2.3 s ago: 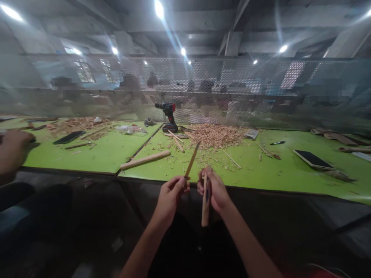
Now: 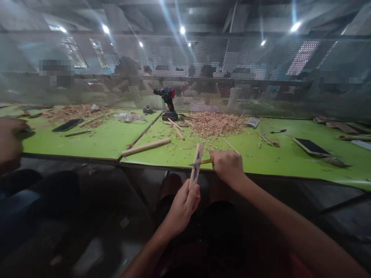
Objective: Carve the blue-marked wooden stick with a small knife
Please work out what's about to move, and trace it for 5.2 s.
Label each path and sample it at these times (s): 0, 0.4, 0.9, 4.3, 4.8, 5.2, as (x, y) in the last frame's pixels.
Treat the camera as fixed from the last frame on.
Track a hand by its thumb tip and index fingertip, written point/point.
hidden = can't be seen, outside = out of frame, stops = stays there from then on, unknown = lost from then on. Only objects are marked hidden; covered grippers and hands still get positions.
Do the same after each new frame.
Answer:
blue-marked wooden stick: (196, 168) (195, 167) (191, 172) hidden (188, 172) (189, 172)
small yellow-handled knife: (205, 161) (204, 160) (218, 151) (199, 169) stops
left hand: (201, 182)/(196, 195) (198, 180)/(195, 193) (195, 186)/(201, 180) unknown
right hand: (211, 150)/(216, 158) (210, 148)/(215, 155) (213, 151)/(215, 161) (213, 164)/(210, 167) (211, 165)/(208, 168) (205, 164)/(209, 168)

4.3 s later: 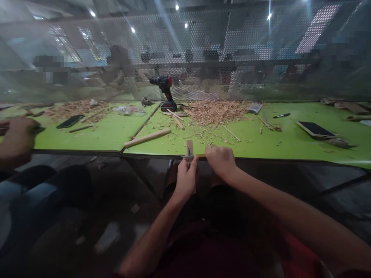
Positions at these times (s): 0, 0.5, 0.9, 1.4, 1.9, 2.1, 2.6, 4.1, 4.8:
blue-marked wooden stick: hidden (189, 159) (189, 159) (190, 159) (190, 158) (192, 158) (191, 160) hidden (187, 147)
small yellow-handled knife: (199, 156) (199, 155) (200, 156) (200, 158) (200, 156) (200, 158) (200, 159) hidden (197, 131)
right hand: (213, 151)/(210, 154) (211, 152)/(209, 155) (205, 151)/(210, 155) stops

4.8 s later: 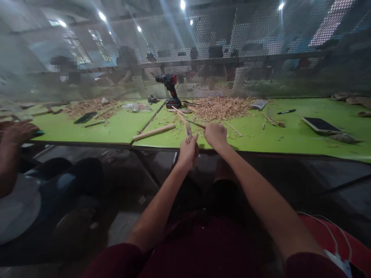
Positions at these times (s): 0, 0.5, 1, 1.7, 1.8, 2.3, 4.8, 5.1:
blue-marked wooden stick: (190, 140) (195, 155) (197, 149) (200, 151) (199, 150) (195, 145) (186, 136) (189, 138)
small yellow-handled knife: (200, 126) (227, 129) (224, 160) (220, 121) (218, 121) (212, 145) (212, 117) (209, 125)
left hand: (199, 130)/(192, 142) (204, 148)/(201, 152) (199, 149)/(195, 144) (199, 166)/(202, 172) (196, 165)/(200, 172) (201, 156)/(197, 169) (192, 146)/(188, 159) (194, 148)/(192, 160)
right hand: (204, 128)/(208, 131) (209, 134)/(222, 146) (213, 157)/(207, 161) (206, 131)/(212, 139) (204, 131)/(210, 139) (210, 141)/(216, 150) (204, 119)/(211, 129) unknown

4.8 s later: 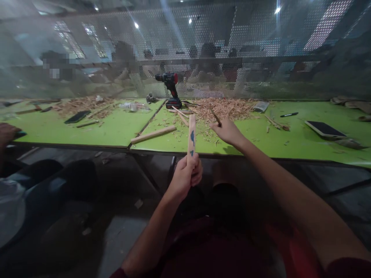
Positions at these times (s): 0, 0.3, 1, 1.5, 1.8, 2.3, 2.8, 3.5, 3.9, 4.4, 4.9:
blue-marked wooden stick: (192, 142) (195, 144) (199, 145) (207, 155) (207, 159) (205, 159) (205, 159) (203, 163) stops
small yellow-handled knife: (217, 120) (214, 128) (206, 148) (225, 128) (220, 141) (214, 145) (219, 135) (215, 149) (214, 151) (218, 147) (215, 151)
left hand: (199, 153)/(194, 166) (202, 155)/(198, 167) (206, 154)/(200, 167) (207, 170)/(202, 185) (208, 175)/(203, 189) (205, 176)/(200, 190) (203, 170)/(200, 185) (201, 180)/(197, 193) (204, 181)/(199, 193) (205, 185)/(199, 197) (203, 184)/(197, 195)

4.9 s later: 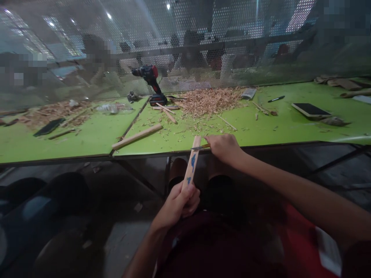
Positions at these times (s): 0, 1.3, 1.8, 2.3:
blue-marked wooden stick: (191, 164) (188, 166) (186, 166) (195, 173)
left hand: (193, 184)/(188, 196) (192, 186)/(188, 199) (189, 185)/(184, 199) (189, 190)/(185, 204)
right hand: (206, 138)/(209, 142) (203, 146)/(206, 150) (204, 138)/(206, 142) unknown

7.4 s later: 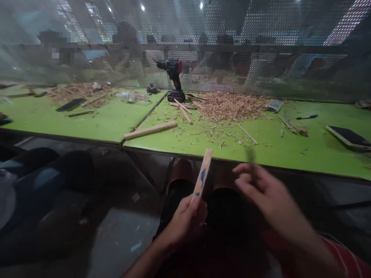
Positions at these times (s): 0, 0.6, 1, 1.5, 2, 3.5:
blue-marked wooden stick: (202, 178) (204, 166) (206, 166) (205, 163) (200, 166) (200, 163)
small yellow-handled knife: (252, 164) (208, 183) (210, 181) (210, 175) (235, 146) (208, 175)
left hand: (198, 195)/(196, 214) (203, 184)/(199, 201) (202, 184)/(196, 202) (201, 180)/(195, 199) (193, 184)/(188, 205) (198, 181)/(191, 199)
right hand: (234, 180)/(231, 170) (219, 187)/(206, 179) (221, 181)/(209, 178) (218, 175)/(209, 173) (236, 150)/(228, 144) (213, 177)/(211, 172)

